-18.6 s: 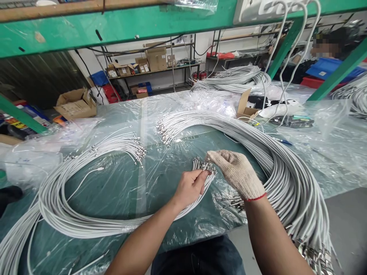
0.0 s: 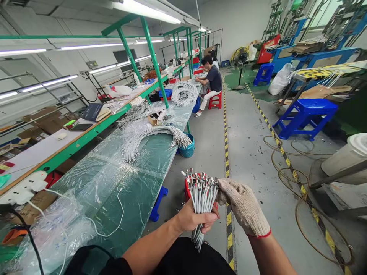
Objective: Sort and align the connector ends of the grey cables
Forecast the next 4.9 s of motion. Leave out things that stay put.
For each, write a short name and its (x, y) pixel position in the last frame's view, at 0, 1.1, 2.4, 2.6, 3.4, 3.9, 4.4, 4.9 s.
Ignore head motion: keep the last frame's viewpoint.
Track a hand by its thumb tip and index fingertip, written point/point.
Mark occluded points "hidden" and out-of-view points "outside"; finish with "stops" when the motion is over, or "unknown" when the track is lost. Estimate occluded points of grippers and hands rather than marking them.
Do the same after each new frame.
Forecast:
small bundle of grey cables: (201, 205) (194, 206) (191, 200) (188, 201) (194, 202) (188, 197) (190, 201) (194, 206)
left hand: (219, 221)/(218, 220) (214, 222)/(211, 221) (206, 213)/(203, 214) (198, 209)/(201, 211) (211, 212)/(204, 216) (204, 202)/(199, 211) (205, 210)/(201, 210) (195, 207)/(207, 213)
right hand: (217, 181)/(218, 195) (206, 195)/(216, 187) (203, 200)/(208, 212) (202, 201)/(208, 217) (213, 195)/(218, 207) (218, 182)/(209, 186) (207, 192)/(204, 193) (207, 192)/(206, 190)

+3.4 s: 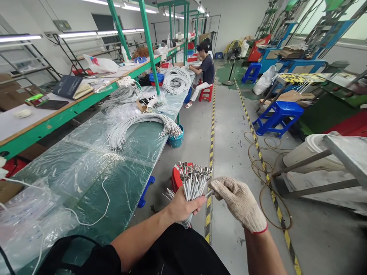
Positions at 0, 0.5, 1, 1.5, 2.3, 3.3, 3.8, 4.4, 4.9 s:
small bundle of grey cables: (192, 191) (187, 186) (189, 189) (191, 194) (187, 178) (190, 170) (190, 168) (129, 151) (120, 172)
left hand: (209, 200)/(201, 203) (204, 191)/(196, 199) (206, 199)/(198, 198) (193, 195)/(204, 200) (187, 166)/(197, 171) unknown
right hand: (211, 183)/(214, 195) (216, 171)/(205, 175) (207, 181)/(201, 182) (207, 181)/(204, 179) (179, 198)/(182, 202) unknown

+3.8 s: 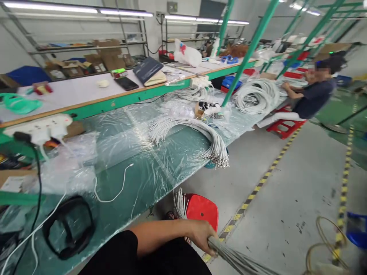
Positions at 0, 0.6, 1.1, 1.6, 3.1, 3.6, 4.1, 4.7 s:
small bundle of grey cables: (221, 248) (162, 172) (142, 171) (145, 167) (169, 167) stops
left hand: (212, 265)/(211, 254) (124, 160)/(129, 161) (141, 173)/(141, 170) (158, 163)/(157, 164) (178, 144)/(179, 147) (177, 145)/(178, 148) (181, 145)/(181, 149) (176, 145)/(178, 151)

